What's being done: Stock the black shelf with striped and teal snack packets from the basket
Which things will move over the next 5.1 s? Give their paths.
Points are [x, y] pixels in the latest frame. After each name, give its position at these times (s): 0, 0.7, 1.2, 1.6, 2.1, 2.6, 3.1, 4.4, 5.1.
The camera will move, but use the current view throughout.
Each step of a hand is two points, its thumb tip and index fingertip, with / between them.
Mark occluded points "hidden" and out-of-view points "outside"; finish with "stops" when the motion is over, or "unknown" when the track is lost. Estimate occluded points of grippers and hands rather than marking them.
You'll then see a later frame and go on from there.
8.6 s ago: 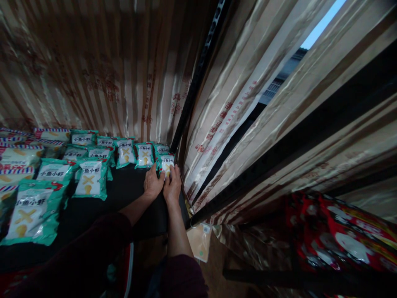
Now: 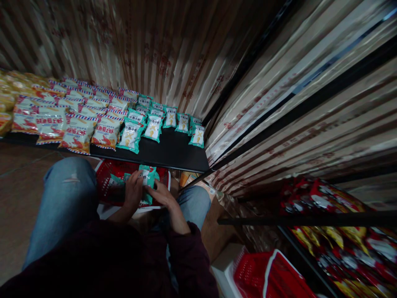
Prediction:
teal snack packet: [148, 180] [155, 177] [165, 166] [179, 161] [188, 153] [195, 147] [199, 145] [201, 142] [202, 142]
right hand: [144, 187]/[146, 185] [160, 176]/[157, 172] [168, 171]/[169, 164] [181, 166]/[185, 161] [193, 157]/[195, 153] [200, 152]/[201, 147] [204, 149]/[205, 145] [206, 144]/[208, 141] [206, 146]/[210, 144]

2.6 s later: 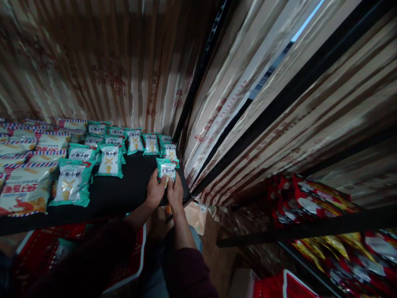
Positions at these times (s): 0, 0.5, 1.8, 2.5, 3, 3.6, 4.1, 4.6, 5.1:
teal snack packet: [166, 171] [171, 167] [174, 162] [175, 162] [175, 162] [173, 165] stops
left hand: [165, 176]/[162, 168] [169, 170]/[165, 164] [172, 165]/[165, 158] [170, 169]/[165, 161] [170, 175]/[168, 167] [163, 202]/[170, 194] [123, 241]/[127, 237] [101, 229]/[100, 223] [101, 246]/[104, 233]
right hand: [172, 178]/[173, 170] [176, 172]/[178, 166] [178, 165]/[181, 160] [178, 168]/[183, 162] [176, 171]/[182, 163] [167, 186]/[166, 179] [115, 235]/[108, 233] [114, 239]/[112, 230] [111, 232]/[114, 224]

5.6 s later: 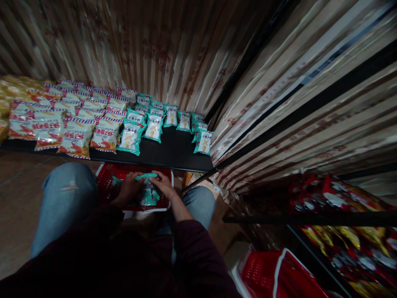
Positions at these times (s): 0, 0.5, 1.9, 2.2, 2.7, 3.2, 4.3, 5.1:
teal snack packet: [147, 180] [151, 184] [156, 178] [154, 178] [153, 181] [153, 180] [159, 169] [166, 167]
left hand: [144, 178]/[143, 176] [148, 170]/[146, 174] [157, 179]/[151, 173] [158, 180]/[150, 174] [153, 175]/[154, 174] unknown
right hand: [149, 179]/[151, 172] [158, 173]/[156, 177] [164, 172]/[161, 172] [161, 175]/[159, 173] [160, 176]/[158, 171] [165, 174]/[159, 175] [162, 179]/[164, 168] [171, 173]/[167, 172]

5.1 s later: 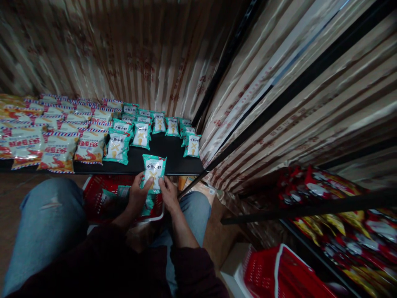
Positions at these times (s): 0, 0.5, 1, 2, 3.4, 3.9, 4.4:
teal snack packet: [154, 173] [161, 172] [175, 166] [191, 155] [195, 153] stops
left hand: [152, 177]/[147, 173] [160, 176]/[155, 171] [174, 170]/[168, 166] [190, 161]/[184, 157] [192, 159]/[188, 151] [192, 158]/[190, 149] [190, 159]/[187, 152]
right hand: [160, 179]/[156, 178] [169, 176]/[167, 171] [186, 172]/[187, 167] [198, 165]/[198, 160] [200, 161]/[203, 154] stops

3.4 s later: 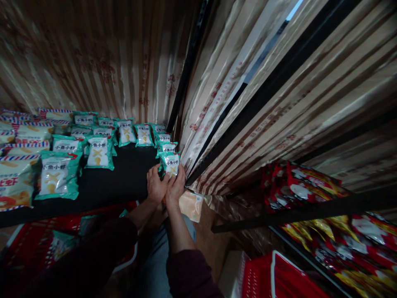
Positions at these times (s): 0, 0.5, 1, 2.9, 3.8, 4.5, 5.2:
teal snack packet: hidden hidden hidden hidden [110, 227] [103, 227] [103, 232]

